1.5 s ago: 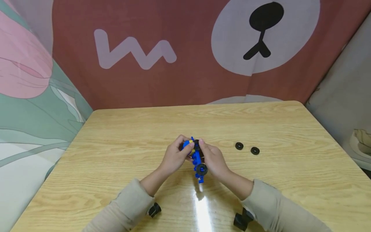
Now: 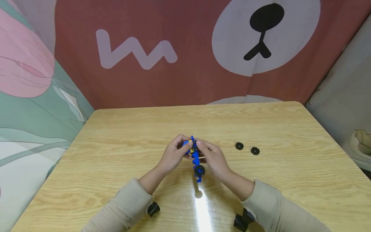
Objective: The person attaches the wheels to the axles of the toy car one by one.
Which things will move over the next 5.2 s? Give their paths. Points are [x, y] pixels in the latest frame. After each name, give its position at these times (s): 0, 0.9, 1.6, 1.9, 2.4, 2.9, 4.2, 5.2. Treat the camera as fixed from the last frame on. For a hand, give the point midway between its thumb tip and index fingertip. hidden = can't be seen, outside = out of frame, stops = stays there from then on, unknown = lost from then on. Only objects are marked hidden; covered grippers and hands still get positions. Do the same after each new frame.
blue toy car: [195, 158] [197, 158] [196, 156] [197, 156] [197, 157] [197, 158] [192, 153] [187, 154]
left hand: [194, 143] [194, 142] [194, 143] [193, 145] [191, 145] [192, 146] [187, 139] [186, 138]
right hand: [196, 141] [197, 149] [198, 147] [199, 147] [199, 148] [200, 148] [221, 151] [265, 145]

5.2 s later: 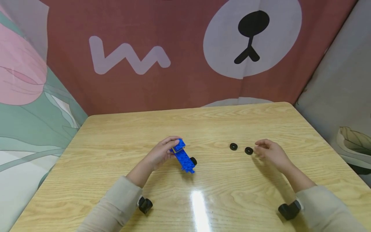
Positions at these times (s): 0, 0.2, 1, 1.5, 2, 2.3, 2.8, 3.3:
blue toy car: [183, 156] [182, 157] [185, 157] [186, 157] [187, 155] [187, 155] [188, 152] [190, 150]
black toy wheel: [249, 151] [249, 151] [249, 151] [250, 151] [243, 146] [237, 145] [228, 146] [224, 148]
right hand: [258, 145] [257, 146] [249, 151] [250, 150] [243, 147] [236, 146] [229, 148] [224, 149]

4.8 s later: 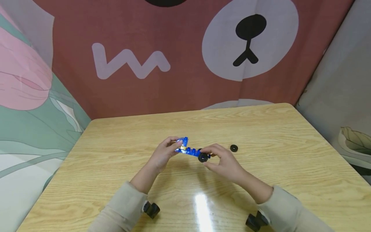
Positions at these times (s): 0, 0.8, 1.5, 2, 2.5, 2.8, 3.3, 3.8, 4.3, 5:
left hand: [183, 141] [183, 142] [184, 143] [183, 142] [184, 142] [187, 144] [191, 147] stops

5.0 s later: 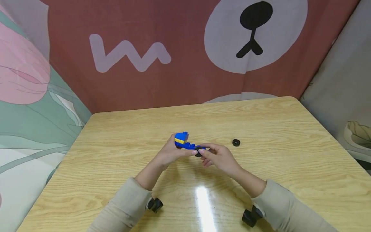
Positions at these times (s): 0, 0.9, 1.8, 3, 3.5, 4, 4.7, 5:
blue toy car: [189, 145] [190, 146] [188, 146] [189, 146] [190, 146] [194, 149] [195, 150] [192, 148]
black toy wheel: [199, 151] [199, 153] [198, 152] [198, 153] [201, 152] [208, 153] [210, 149] [206, 145]
left hand: [190, 141] [191, 143] [190, 143] [191, 145] [189, 142] [187, 143] [187, 147] [184, 147]
right hand: [200, 149] [200, 152] [200, 150] [201, 151] [203, 150] [208, 151] [216, 147] [223, 144]

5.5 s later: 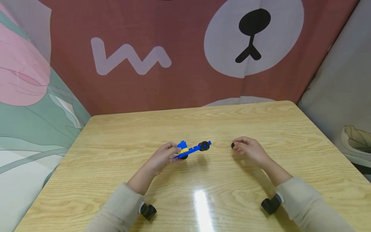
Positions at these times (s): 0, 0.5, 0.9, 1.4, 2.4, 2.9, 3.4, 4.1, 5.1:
blue toy car: [190, 150] [191, 148] [193, 147] [192, 145] [195, 142] [195, 142] [196, 142] stops
black toy wheel: [205, 146] [205, 142] [206, 141] [206, 139] [206, 131] [206, 131] [208, 131] [210, 133] [210, 134]
black toy wheel: [234, 146] [234, 146] [235, 146] [234, 146] [224, 145] [212, 148] [203, 151] [199, 151] [197, 152]
left hand: [182, 150] [183, 150] [184, 149] [185, 148] [187, 146] [187, 147] [188, 148] [189, 149] [192, 150]
right hand: [236, 143] [242, 143] [238, 145] [236, 146] [225, 147] [213, 150] [204, 152] [200, 152] [196, 153]

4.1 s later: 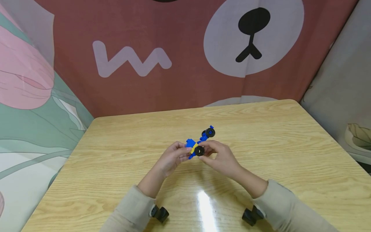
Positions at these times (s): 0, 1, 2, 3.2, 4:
black toy wheel: [210, 133] [211, 134] [209, 132] [207, 130] [202, 128]
right hand: [201, 152] [197, 153] [197, 148] [197, 148] [200, 144]

